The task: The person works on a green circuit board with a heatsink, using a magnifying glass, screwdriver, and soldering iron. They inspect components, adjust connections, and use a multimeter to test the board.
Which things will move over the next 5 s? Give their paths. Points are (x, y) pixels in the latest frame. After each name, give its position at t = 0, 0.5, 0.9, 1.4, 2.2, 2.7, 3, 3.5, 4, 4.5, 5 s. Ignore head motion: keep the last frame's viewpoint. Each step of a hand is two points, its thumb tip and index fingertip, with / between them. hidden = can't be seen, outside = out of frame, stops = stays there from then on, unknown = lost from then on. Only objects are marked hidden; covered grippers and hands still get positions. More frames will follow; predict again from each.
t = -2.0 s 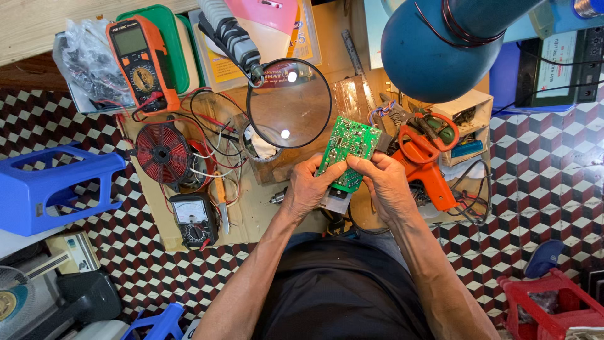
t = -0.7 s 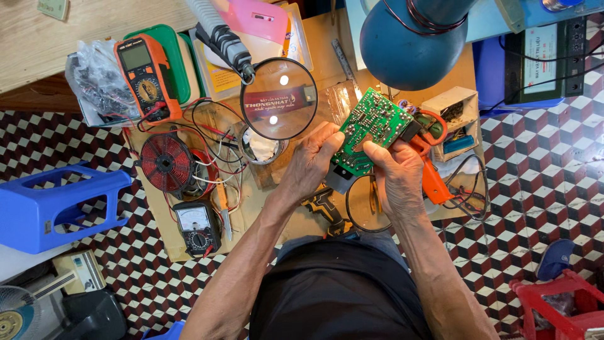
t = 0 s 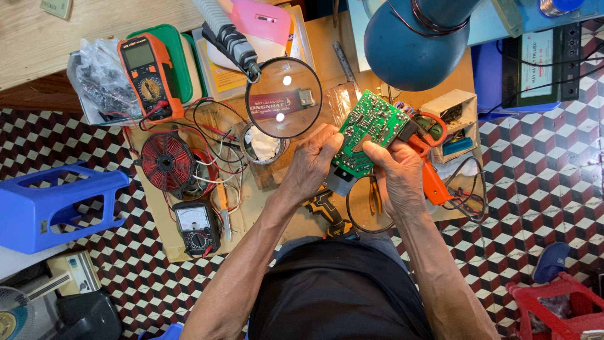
green circuit board with heatsink: (366, 141) (366, 141) (366, 142) (362, 156) (370, 175) (365, 184) (363, 186) (360, 184) (342, 153) (353, 151) (353, 151)
left hand: (339, 134)/(331, 151) (339, 134)/(332, 151) (338, 133)/(333, 148) (314, 138)/(328, 131) (353, 182)/(376, 165) (351, 186)/(369, 174) (351, 191)/(366, 179) (348, 183)/(362, 169) (348, 162)/(347, 153) (352, 160)/(355, 154) (351, 159)/(351, 151)
right hand: (370, 148)/(368, 134) (370, 148)/(366, 135) (369, 147)/(368, 133) (375, 152)/(370, 143) (387, 166)/(378, 154) (380, 173)/(370, 164) (378, 174)/(366, 167) (390, 163)/(375, 159) (376, 165)/(365, 152) (372, 160)/(367, 160) (369, 157)/(367, 157)

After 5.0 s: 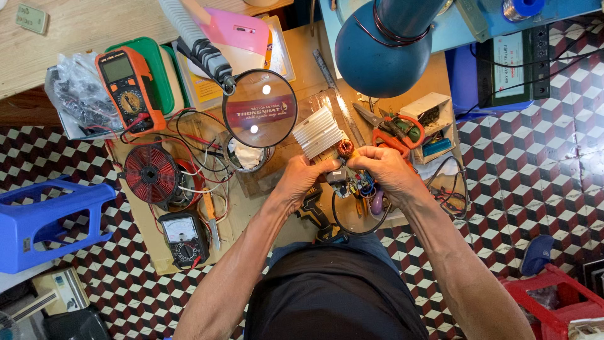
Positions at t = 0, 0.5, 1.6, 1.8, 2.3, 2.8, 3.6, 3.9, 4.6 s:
left hand: (335, 165)/(335, 157) (333, 162)/(334, 152) (328, 149)/(331, 140) (328, 149)/(328, 137) (328, 149)/(324, 134) (328, 149)/(325, 136) (328, 150)/(328, 140) stops
right hand: (352, 162)/(350, 163) (346, 161)/(348, 162) (344, 155)/(346, 157) (342, 155)/(345, 157) (343, 156)/(344, 159) (342, 157)/(344, 158) (342, 155)/(344, 158) (346, 152)/(342, 149) (394, 182)/(391, 172)

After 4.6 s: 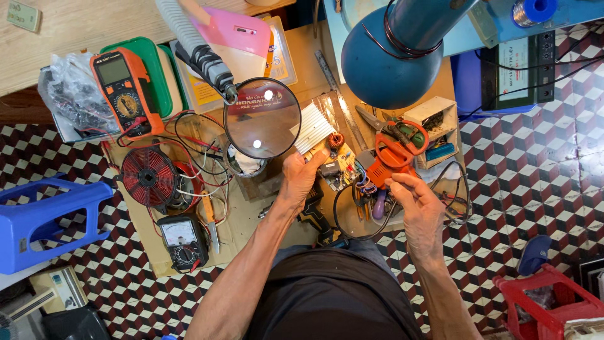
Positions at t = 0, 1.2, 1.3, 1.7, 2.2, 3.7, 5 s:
right hand: (397, 186)/(393, 176) (389, 183)/(387, 174) (389, 183)/(386, 174) (388, 183)/(384, 173) (388, 183)/(385, 172) (385, 181)/(382, 171) (378, 173)/(376, 164)

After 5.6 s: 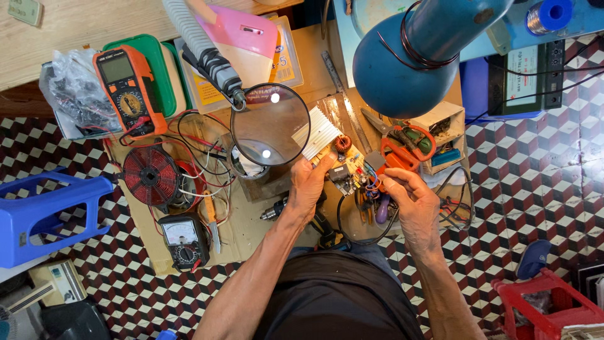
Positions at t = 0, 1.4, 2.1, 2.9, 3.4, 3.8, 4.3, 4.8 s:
green circuit board with heatsink: (337, 153) (342, 149) (344, 139) (341, 134) stops
left hand: (333, 157)/(335, 151) (340, 151)/(340, 139) (345, 139)/(340, 119) (338, 131)/(344, 129) (337, 127)/(344, 128) (335, 128)/(343, 131) (339, 135)/(347, 133) (340, 138)/(346, 137)
right hand: (389, 182)/(385, 173) (355, 157)/(352, 158) (356, 146)/(354, 146) (355, 142)/(358, 143) stops

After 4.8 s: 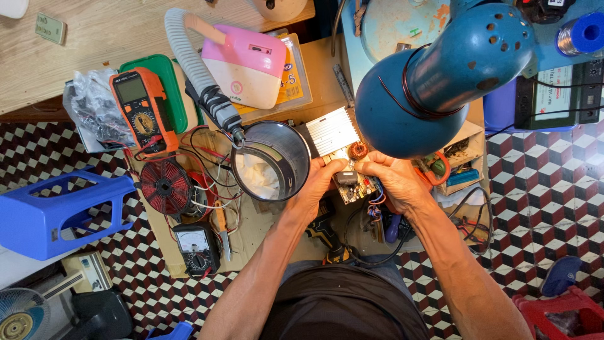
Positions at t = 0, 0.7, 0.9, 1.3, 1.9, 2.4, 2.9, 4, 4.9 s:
left hand: (345, 162)/(352, 160) (343, 159)/(350, 157) (342, 158)/(349, 157) (343, 159)/(350, 158) (346, 158)/(349, 150) (346, 159)/(344, 148) (346, 160)/(345, 147) (354, 161)/(360, 147) (354, 164)/(358, 161)
right hand: (359, 166)/(362, 165) (360, 167)/(363, 166) (361, 167)/(363, 167) (360, 166)/(363, 165) (362, 166)/(361, 167) (362, 166)/(364, 167) (361, 167)/(362, 166) (371, 166)/(369, 168) (371, 171)/(370, 174)

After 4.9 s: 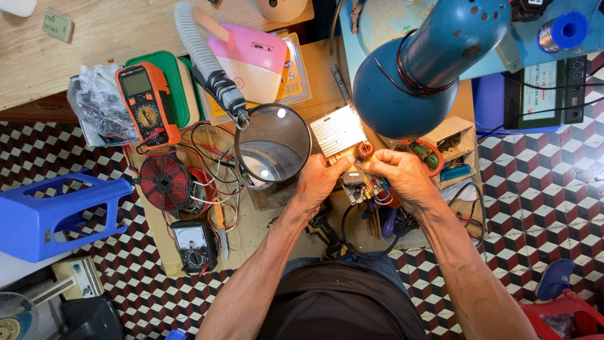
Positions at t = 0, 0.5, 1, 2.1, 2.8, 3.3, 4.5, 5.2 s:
green circuit board with heatsink: (352, 158) (351, 158) (350, 158) (345, 156) (340, 161) (331, 157) (319, 180) (335, 166)
left hand: (350, 158)/(354, 156) (349, 158)/(353, 159) (349, 157)/(355, 158) (345, 156)/(350, 151) (334, 165)/(340, 156) (325, 161)/(329, 157) (320, 184)/(320, 172) (335, 167)/(338, 163)
right hand: (367, 165)/(366, 168) (365, 165)/(364, 167) (365, 165)/(363, 166) (365, 159)/(359, 158) (537, 198)/(513, 210) (479, 215)/(470, 212) (399, 126)/(395, 127) (508, 77)/(508, 82)

